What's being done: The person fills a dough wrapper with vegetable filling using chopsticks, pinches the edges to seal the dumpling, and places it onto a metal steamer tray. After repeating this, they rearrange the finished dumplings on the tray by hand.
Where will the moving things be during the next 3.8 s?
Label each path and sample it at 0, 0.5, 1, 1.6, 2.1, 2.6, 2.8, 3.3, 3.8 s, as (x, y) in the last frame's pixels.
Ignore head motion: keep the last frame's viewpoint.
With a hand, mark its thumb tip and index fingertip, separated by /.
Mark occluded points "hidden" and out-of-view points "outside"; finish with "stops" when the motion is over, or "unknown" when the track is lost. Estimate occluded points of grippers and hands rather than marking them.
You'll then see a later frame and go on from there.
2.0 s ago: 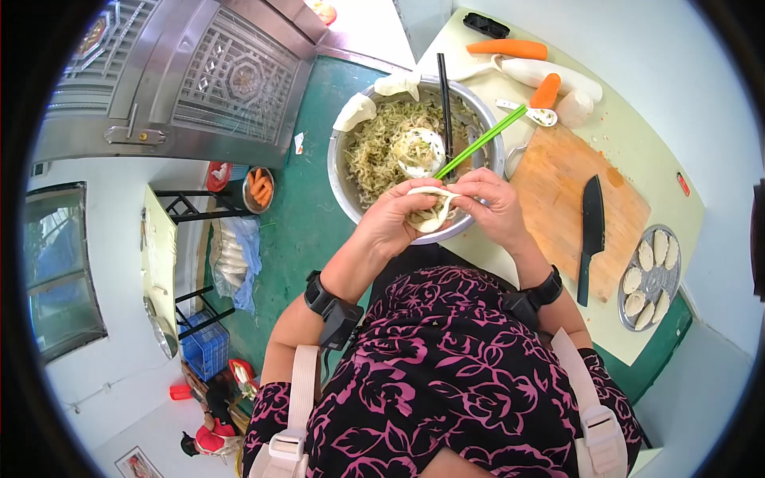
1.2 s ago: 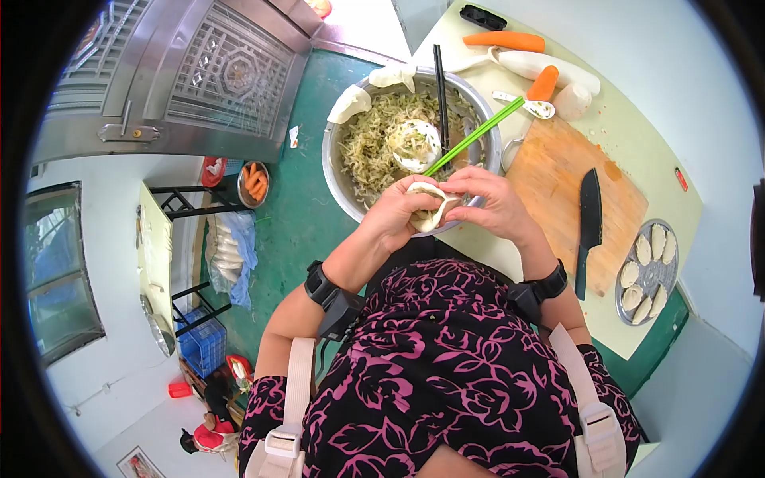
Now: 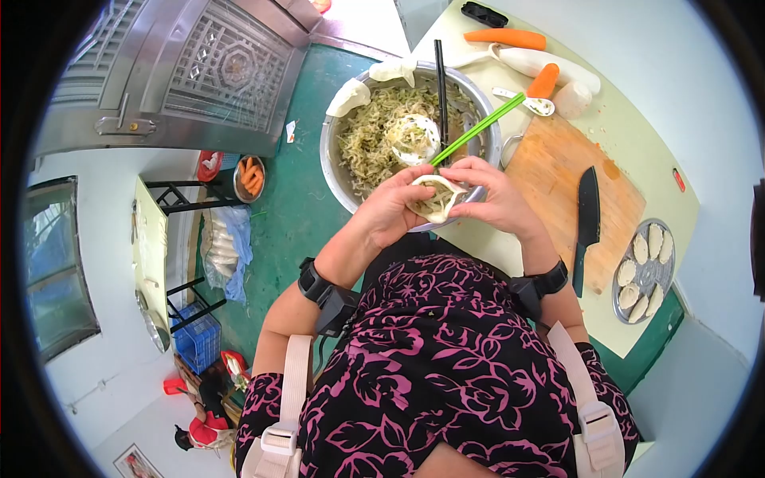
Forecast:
left hand: (431, 187)/(443, 170) (443, 192)/(451, 174) (444, 196)/(451, 175) (448, 203)/(455, 177) (451, 202)/(455, 182) (451, 202)/(451, 185) (454, 201)/(452, 186) (454, 203)/(448, 187) (437, 187)/(455, 175)
right hand: (454, 210)/(444, 174) (455, 205)/(446, 173) (458, 208)/(450, 176) (461, 212)/(453, 180) (461, 215)/(454, 183) (458, 217)/(452, 187) (459, 215)/(453, 186) (454, 221)/(449, 189) (463, 206)/(458, 184)

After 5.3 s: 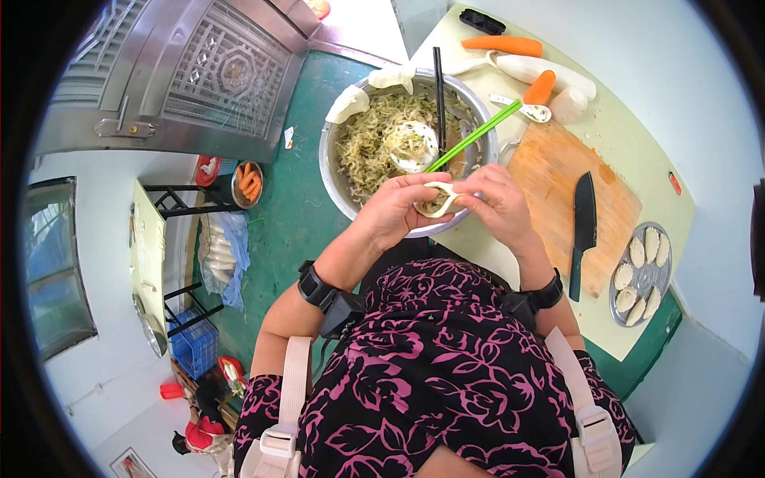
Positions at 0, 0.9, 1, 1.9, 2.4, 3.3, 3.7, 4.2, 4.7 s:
white dough dumpling with vegetable filling: (436, 200) (427, 197) (417, 193) (389, 188) (396, 184) (403, 184) (406, 180) (411, 180) (416, 166)
left hand: (435, 189)/(452, 179) (426, 188)/(437, 178) (409, 186)/(420, 175) (392, 184)/(403, 169) (393, 178)/(407, 166) (389, 171)/(409, 162) (399, 177)/(413, 167) (405, 174)/(417, 166) (423, 185)/(428, 150)
right hand: (459, 206)/(459, 183) (452, 199)/(452, 191) (451, 192)/(451, 183) (403, 197)/(397, 174) (413, 188)/(412, 176) (418, 180)/(417, 172) (416, 185)/(416, 167) (416, 185)/(417, 168) (426, 167)/(427, 155)

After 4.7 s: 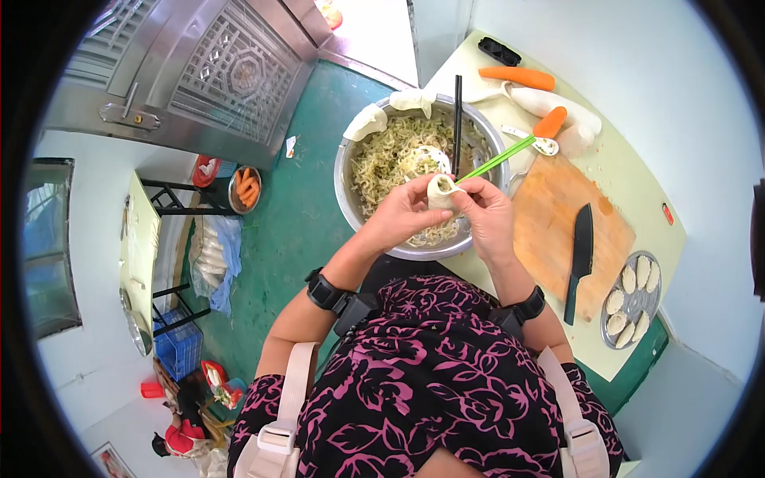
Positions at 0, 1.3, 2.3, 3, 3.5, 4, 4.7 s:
white dough dumpling with vegetable filling: (443, 195) (436, 206) (438, 207) (434, 209) (431, 211) (439, 208) (436, 208)
left hand: (449, 214)/(455, 180) (441, 212)/(440, 192) (444, 222)/(446, 194) (444, 221)/(445, 199) (442, 222)/(444, 197) (441, 221)/(446, 198) (440, 210)/(443, 192)
right hand: (453, 197)/(455, 185) (471, 202)/(473, 195) (445, 208)/(447, 200) (439, 209)/(439, 199) (436, 203)/(435, 193) (445, 188)/(444, 172) (446, 189)/(444, 189)

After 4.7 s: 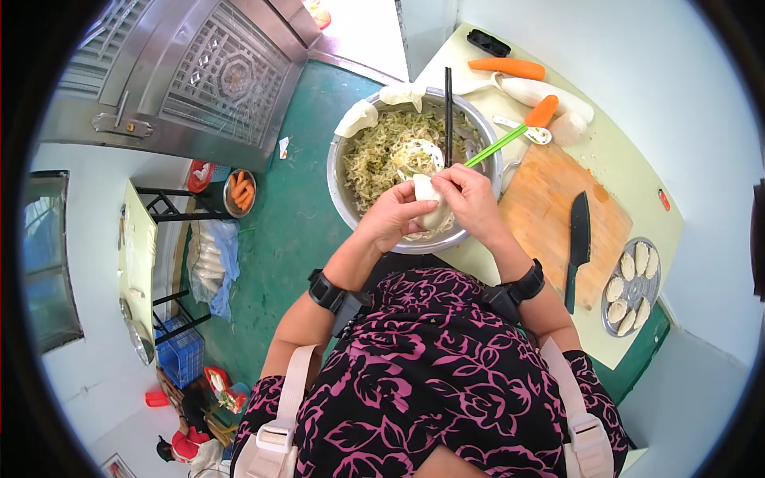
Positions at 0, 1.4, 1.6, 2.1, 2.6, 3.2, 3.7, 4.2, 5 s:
white dough dumpling with vegetable filling: (429, 200) (424, 191) (425, 191) (421, 188) (418, 180) (421, 177) (417, 170) stops
left hand: (433, 201)/(436, 184) (427, 186)/(425, 175) (426, 187)/(425, 177) (428, 189)/(425, 176) (425, 186)/(420, 169) (421, 180)/(423, 168) (413, 175)/(412, 161) (406, 171)/(409, 162) (407, 174)/(410, 164)
right hand: (438, 180)/(436, 181) (442, 178)/(451, 195) (437, 180)/(447, 193) (437, 183)/(440, 195) (446, 175)/(445, 192) (449, 170)/(454, 187) (446, 170)/(445, 188) (442, 172)/(436, 188) (440, 167)/(435, 184)

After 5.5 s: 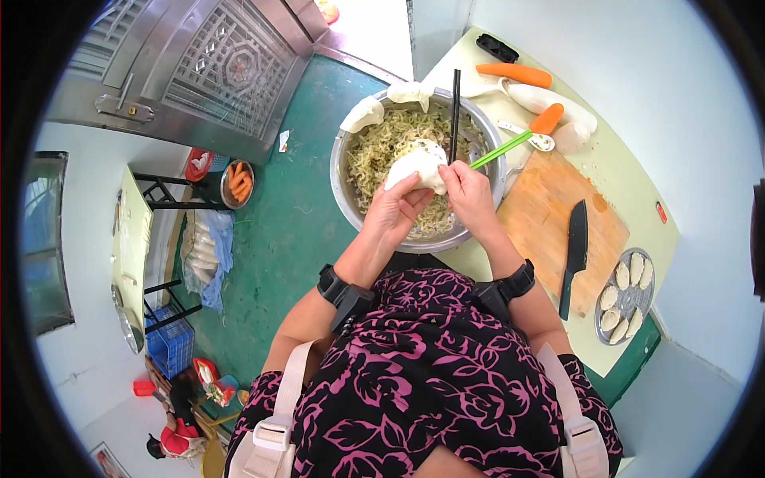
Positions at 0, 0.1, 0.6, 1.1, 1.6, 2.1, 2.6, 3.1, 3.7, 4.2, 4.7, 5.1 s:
left hand: (412, 174)/(416, 164) (412, 172)/(416, 164) (410, 168)/(416, 163) (409, 163)/(416, 160) (414, 170)/(418, 163) (414, 168)/(417, 157) (406, 163)/(416, 161) (418, 169)/(422, 159) (416, 160)/(416, 148) (424, 169)/(426, 157) (421, 164)/(416, 147) (417, 161)/(417, 150)
right hand: (443, 168)/(445, 178) (449, 165)/(448, 176) (438, 176)/(436, 192) (449, 173)/(447, 188) (440, 174)/(447, 188) (440, 173)/(450, 187) (450, 174)/(455, 185) (445, 175)/(449, 187) (446, 177)/(448, 189) (445, 174)/(453, 187) (440, 176)/(449, 189) (453, 170)/(454, 180)

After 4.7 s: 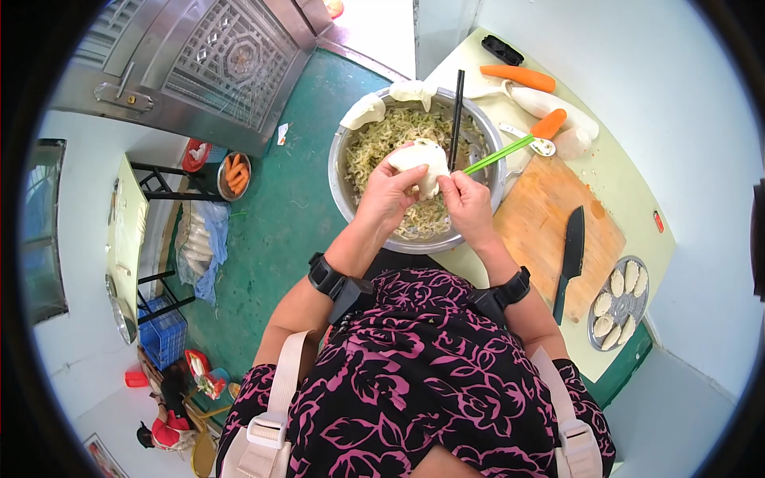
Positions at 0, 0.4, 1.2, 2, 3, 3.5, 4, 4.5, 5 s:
white dough dumpling with vegetable filling: (422, 164) (420, 163) (426, 170) (429, 174) (430, 181) (425, 177) (431, 184) stops
left hand: (422, 166)/(417, 148) (417, 162)/(418, 151) (427, 172)/(425, 156) (428, 171)/(430, 158) (427, 172)/(430, 165) (419, 167)/(424, 166) (426, 174)/(430, 173) (427, 170)/(434, 165) (430, 172)/(436, 168)
right hand: (441, 178)/(449, 191) (454, 173)/(454, 182) (445, 178)/(450, 194) (447, 176)/(455, 190) (445, 182)/(452, 194) (459, 178)/(458, 190) (443, 182)/(452, 194) (459, 179)/(460, 190) (444, 184)/(453, 195)

